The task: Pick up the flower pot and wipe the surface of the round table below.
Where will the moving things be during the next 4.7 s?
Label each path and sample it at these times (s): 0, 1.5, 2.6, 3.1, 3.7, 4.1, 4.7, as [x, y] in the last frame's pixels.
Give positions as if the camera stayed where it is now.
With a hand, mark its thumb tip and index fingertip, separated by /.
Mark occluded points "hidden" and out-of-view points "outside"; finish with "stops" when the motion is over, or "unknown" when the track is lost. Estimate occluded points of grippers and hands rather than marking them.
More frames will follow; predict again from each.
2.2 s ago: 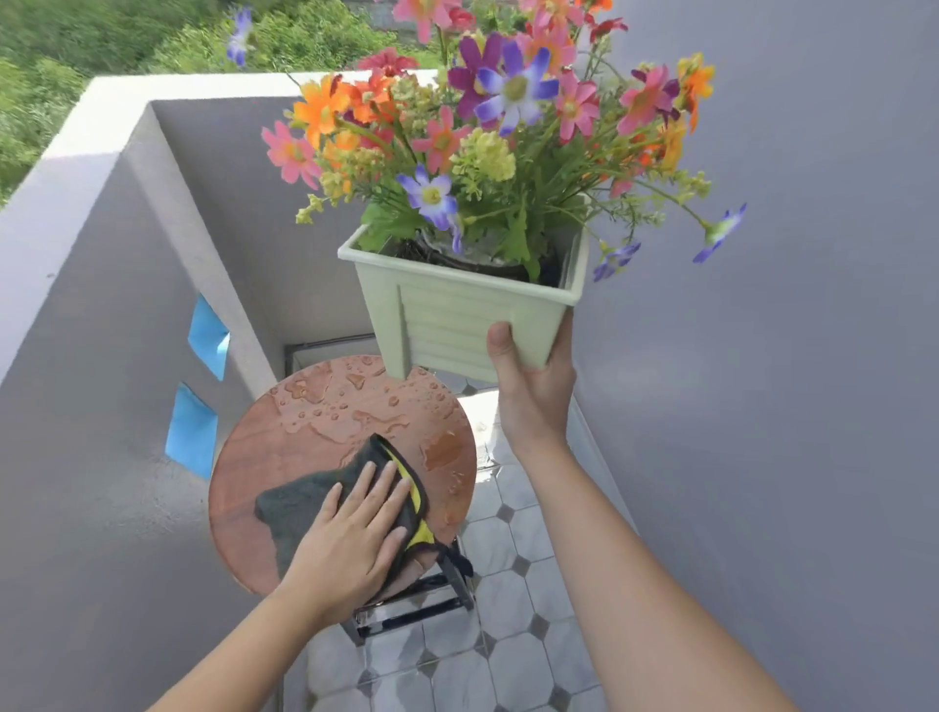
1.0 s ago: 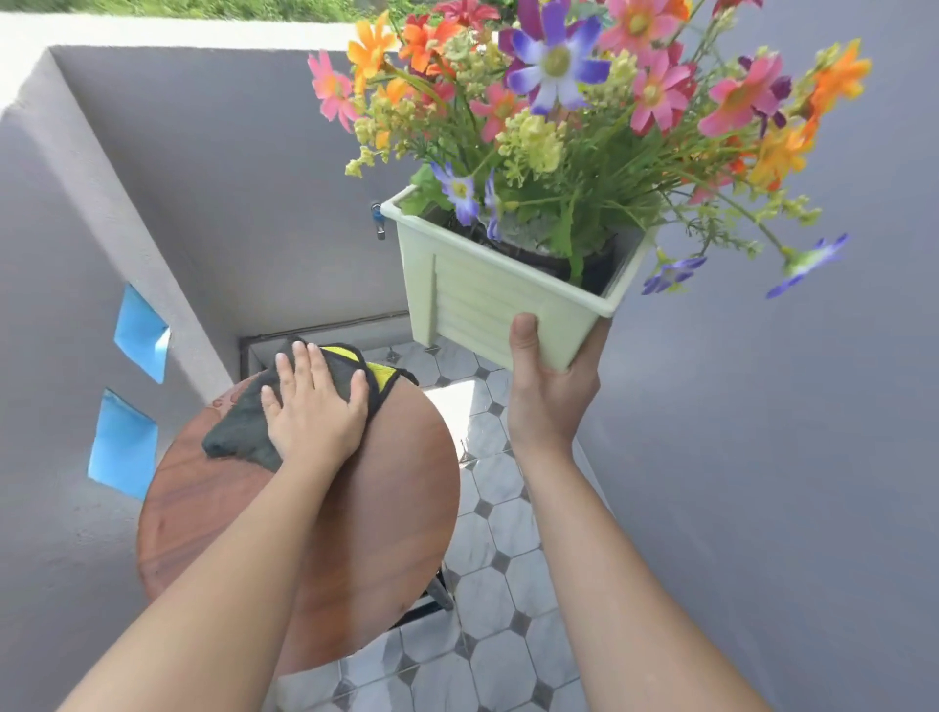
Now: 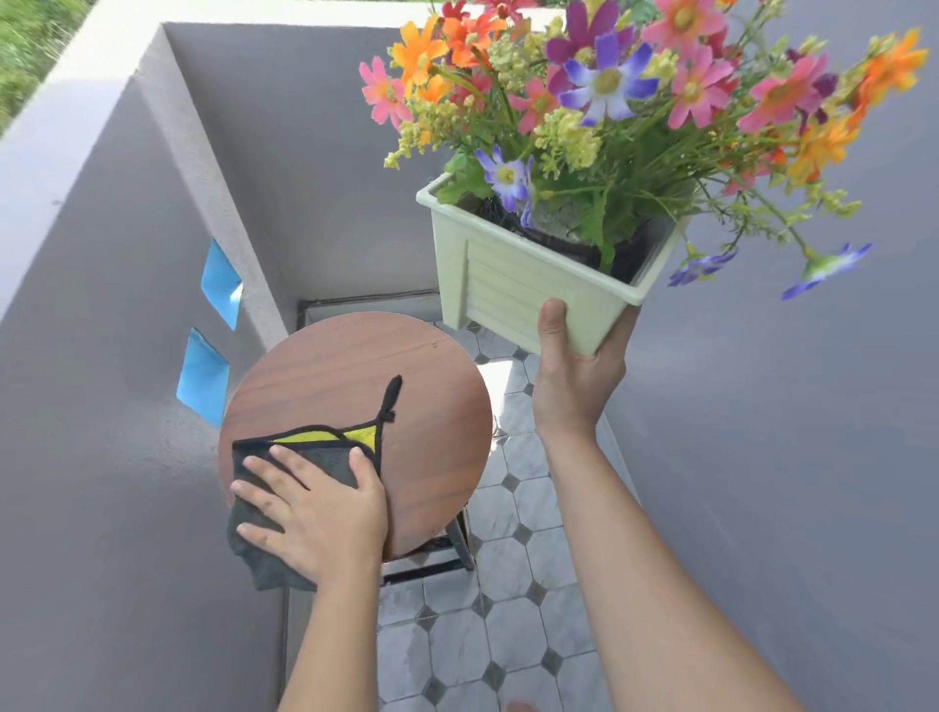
pale green flower pot with colorful flowers: [549, 242] [633, 227] [601, 243] [589, 237] [585, 248] [591, 241] [577, 271]
dark gray and yellow rag: [305, 496] [430, 446] [408, 396] [362, 490] [337, 348] [430, 364] [438, 491]
left hand: [355, 458]/[278, 460] [420, 408]/[384, 350] [455, 391]/[463, 361] [385, 507]/[414, 473] [382, 332]/[388, 306] [477, 370]/[494, 348] [477, 529]/[498, 512]
right hand: [552, 296]/[627, 273] [632, 279]/[710, 264] [604, 292]/[667, 279] [592, 291]/[655, 277] [589, 295]/[646, 276] [594, 288]/[650, 269] [582, 322]/[633, 290]

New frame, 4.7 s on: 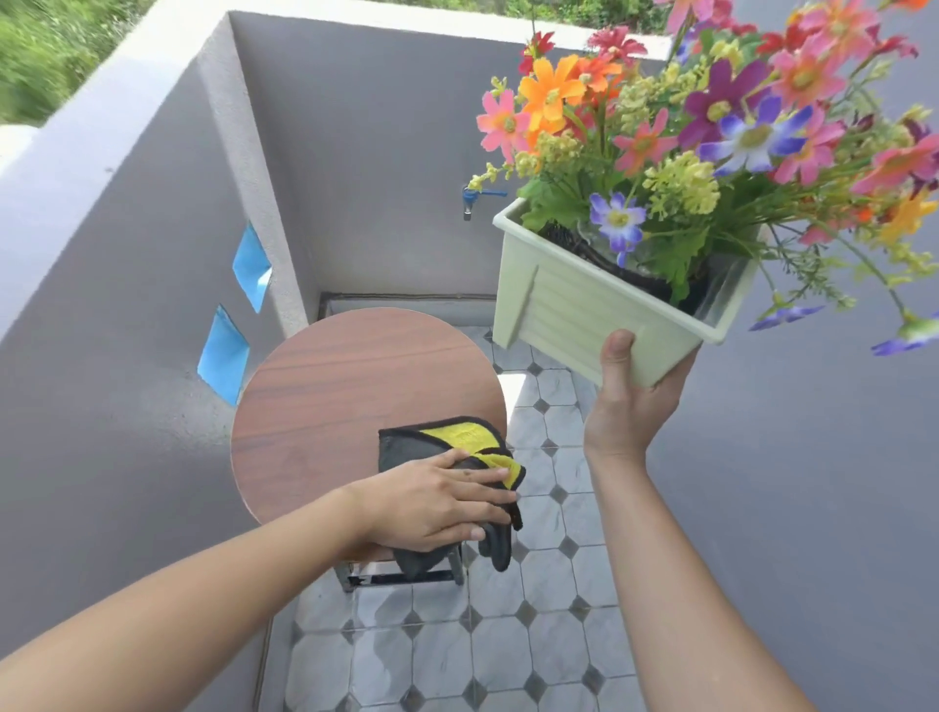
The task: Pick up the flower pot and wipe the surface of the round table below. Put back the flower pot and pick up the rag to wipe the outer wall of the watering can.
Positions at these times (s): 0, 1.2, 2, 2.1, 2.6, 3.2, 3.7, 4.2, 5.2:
pale green flower pot with colorful flowers: [619, 276] [389, 371] [417, 385] [417, 383] [441, 358] stops
dark gray and yellow rag: [448, 487] [245, 448] [292, 468] [293, 467] [205, 542] outside outside outside outside
left hand: [483, 530]/[505, 517] [284, 392]/[285, 389] [314, 408]/[320, 415] [313, 406]/[319, 414] [218, 494]/[217, 494] outside outside outside outside
right hand: [617, 330]/[670, 305] [419, 407]/[446, 384] unknown

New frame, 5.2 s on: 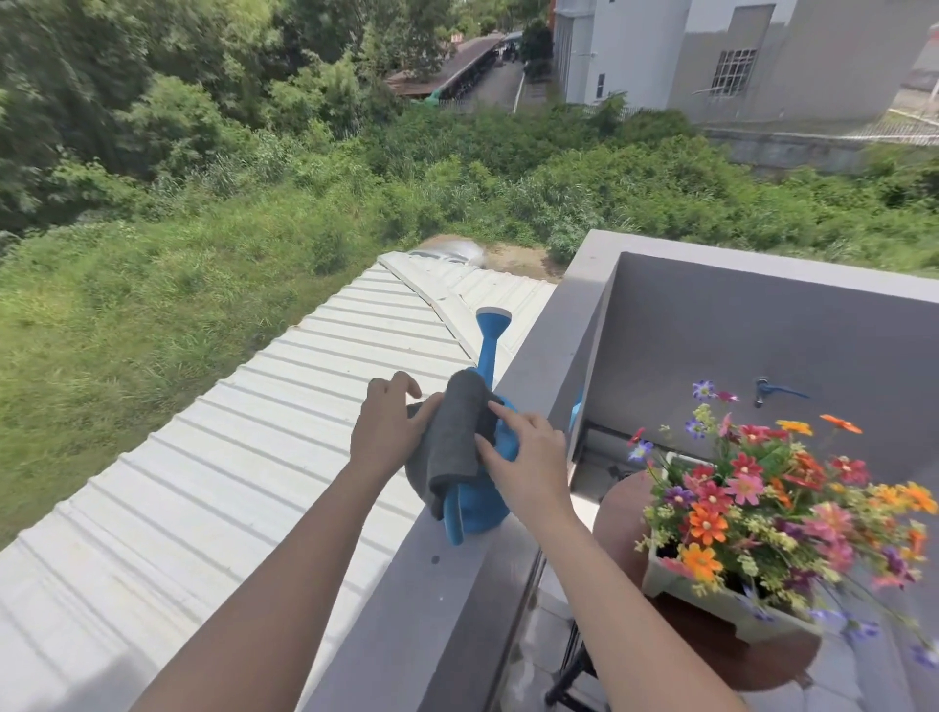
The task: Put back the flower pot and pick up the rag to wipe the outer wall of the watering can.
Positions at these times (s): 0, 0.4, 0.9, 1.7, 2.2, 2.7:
dark gray and yellow rag: [452, 437] [461, 436] [467, 424] outside outside outside
blue watering can: [477, 477] [484, 476] [491, 464] outside outside outside
left hand: [432, 378]/[417, 398] [476, 384]/[450, 418] [472, 382]/[450, 413] outside outside outside
right hand: [477, 431]/[488, 398] [488, 435]/[490, 396] [503, 428]/[527, 389] outside outside outside

